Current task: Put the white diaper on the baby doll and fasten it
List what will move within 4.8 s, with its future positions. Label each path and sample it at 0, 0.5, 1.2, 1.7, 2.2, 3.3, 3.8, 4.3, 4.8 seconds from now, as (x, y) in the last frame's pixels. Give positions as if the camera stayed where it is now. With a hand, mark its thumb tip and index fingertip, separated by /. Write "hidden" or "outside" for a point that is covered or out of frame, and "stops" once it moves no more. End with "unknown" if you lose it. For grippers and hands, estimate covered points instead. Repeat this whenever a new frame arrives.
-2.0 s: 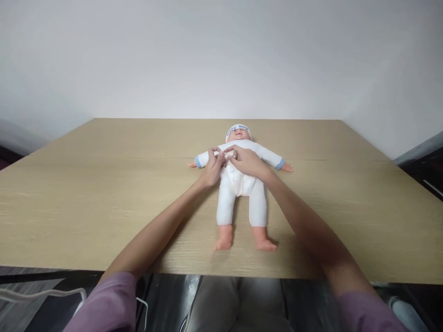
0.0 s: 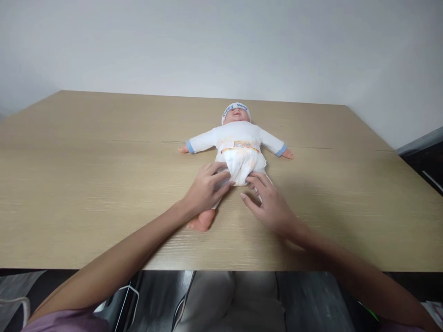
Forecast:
baby doll in white outfit: (239, 154) (239, 154) (239, 154) (239, 154) (239, 154) (241, 161) outside outside outside
white diaper with orange print: (241, 164) (241, 165) (239, 165) (239, 167) (239, 166) (244, 172) outside outside outside
left hand: (233, 182)/(230, 183) (234, 183)/(228, 178) (234, 179)/(221, 168) (235, 178)/(231, 177) (233, 174)/(227, 176) (212, 146)/(207, 136) outside outside outside
right hand: (244, 194)/(242, 182) (243, 194)/(243, 184) (250, 182)/(259, 175) (246, 183)/(252, 187) (251, 179)/(252, 180) (266, 148)/(266, 141) (314, 309)/(291, 283) (267, 328)/(257, 311) outside

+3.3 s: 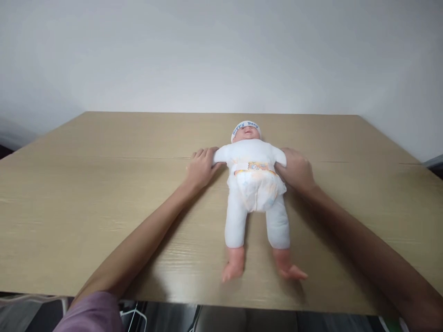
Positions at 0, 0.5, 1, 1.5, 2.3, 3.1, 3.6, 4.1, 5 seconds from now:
baby doll in white outfit: (253, 177) outside outside outside outside outside outside outside outside
white diaper with orange print: (257, 188) outside outside outside outside outside outside (282, 315) (272, 270)
left hand: (224, 163)/(219, 152) outside outside outside outside outside outside outside outside
right hand: (279, 163)/(279, 156) outside outside outside outside outside outside (288, 320)/(282, 301) (276, 286)/(279, 271)

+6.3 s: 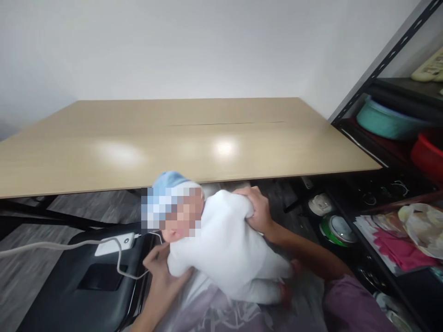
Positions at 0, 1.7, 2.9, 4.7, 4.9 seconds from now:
baby doll in white outfit: (228, 247) (220, 137) (218, 120) (217, 115) (217, 115)
left hand: (190, 259)/(168, 248) (195, 133)/(185, 132) (188, 123)/(186, 117) (246, 206)/(240, 210) (246, 202)/(244, 210)
right hand: (240, 205)/(232, 198) (239, 130)/(246, 131) (244, 121)/(246, 114) (245, 201)/(247, 206) (247, 202)/(248, 207)

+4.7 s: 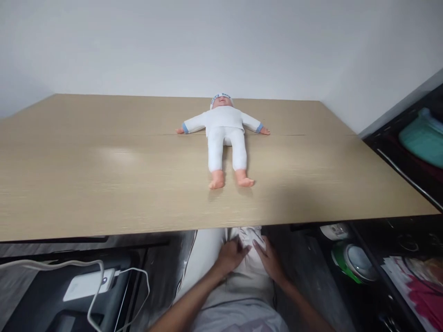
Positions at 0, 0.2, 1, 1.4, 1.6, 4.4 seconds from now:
white diaper with orange print: (251, 247) (254, 260) (235, 257) (234, 254) (231, 246) (223, 161)
left hand: (255, 245)/(246, 244) (260, 261)/(255, 258) (233, 267)/(232, 249) (226, 274)/(224, 274) (201, 246)/(210, 251) (215, 161)/(220, 147)
right hand: (254, 240)/(256, 240) (259, 247)/(258, 247) (250, 254)/(256, 255) (216, 226)/(213, 202) (215, 222)/(212, 198) (245, 152)/(237, 147)

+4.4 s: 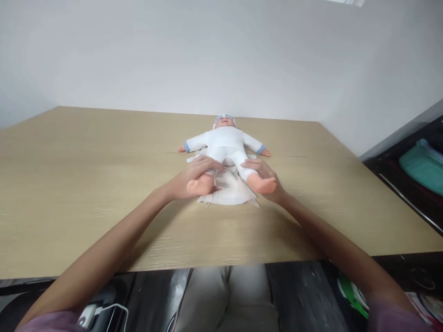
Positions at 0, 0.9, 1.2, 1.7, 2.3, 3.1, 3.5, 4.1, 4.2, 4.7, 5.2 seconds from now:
baby doll in white outfit: (226, 148) (225, 150) (225, 160) stops
white diaper with orange print: (227, 184) (227, 184) (227, 179) (225, 152) (224, 166) (224, 170) stops
left hand: (220, 189)/(226, 174) (206, 198)/(215, 191) (215, 190)/(214, 188) (218, 134)/(211, 142) (211, 145)/(208, 152) (245, 162)/(240, 153) (244, 166)/(240, 153) (233, 156)/(236, 148) (219, 152)/(225, 148) (195, 170)/(191, 169) (191, 152)/(186, 165)
right hand: (250, 178)/(242, 172) (257, 183)/(245, 187) (238, 205)/(236, 185) (238, 137)/(239, 145) (244, 150)/(246, 155) (250, 168)/(255, 169) (254, 157)/(259, 166) (240, 174)/(235, 157) (240, 174)/(234, 156) (239, 173)/(234, 155) (211, 156)/(211, 154)

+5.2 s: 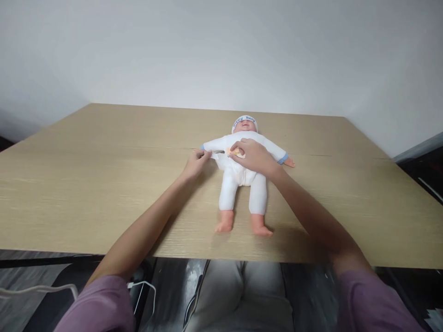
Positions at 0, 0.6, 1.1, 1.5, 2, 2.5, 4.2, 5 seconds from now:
left hand: (212, 149)/(207, 161) (233, 139)/(234, 154) (229, 149)/(226, 149) (241, 198)/(237, 200) (242, 184)/(235, 186) (239, 182)/(238, 184) (245, 181)/(239, 181) (227, 174)/(222, 168)
right hand: (232, 154)/(232, 152) (233, 148)/(230, 143) (244, 148)/(235, 141) (254, 196)/(248, 196) (250, 190)/(249, 185) (254, 195)/(248, 184) (253, 184)/(255, 185) (264, 182)/(261, 178)

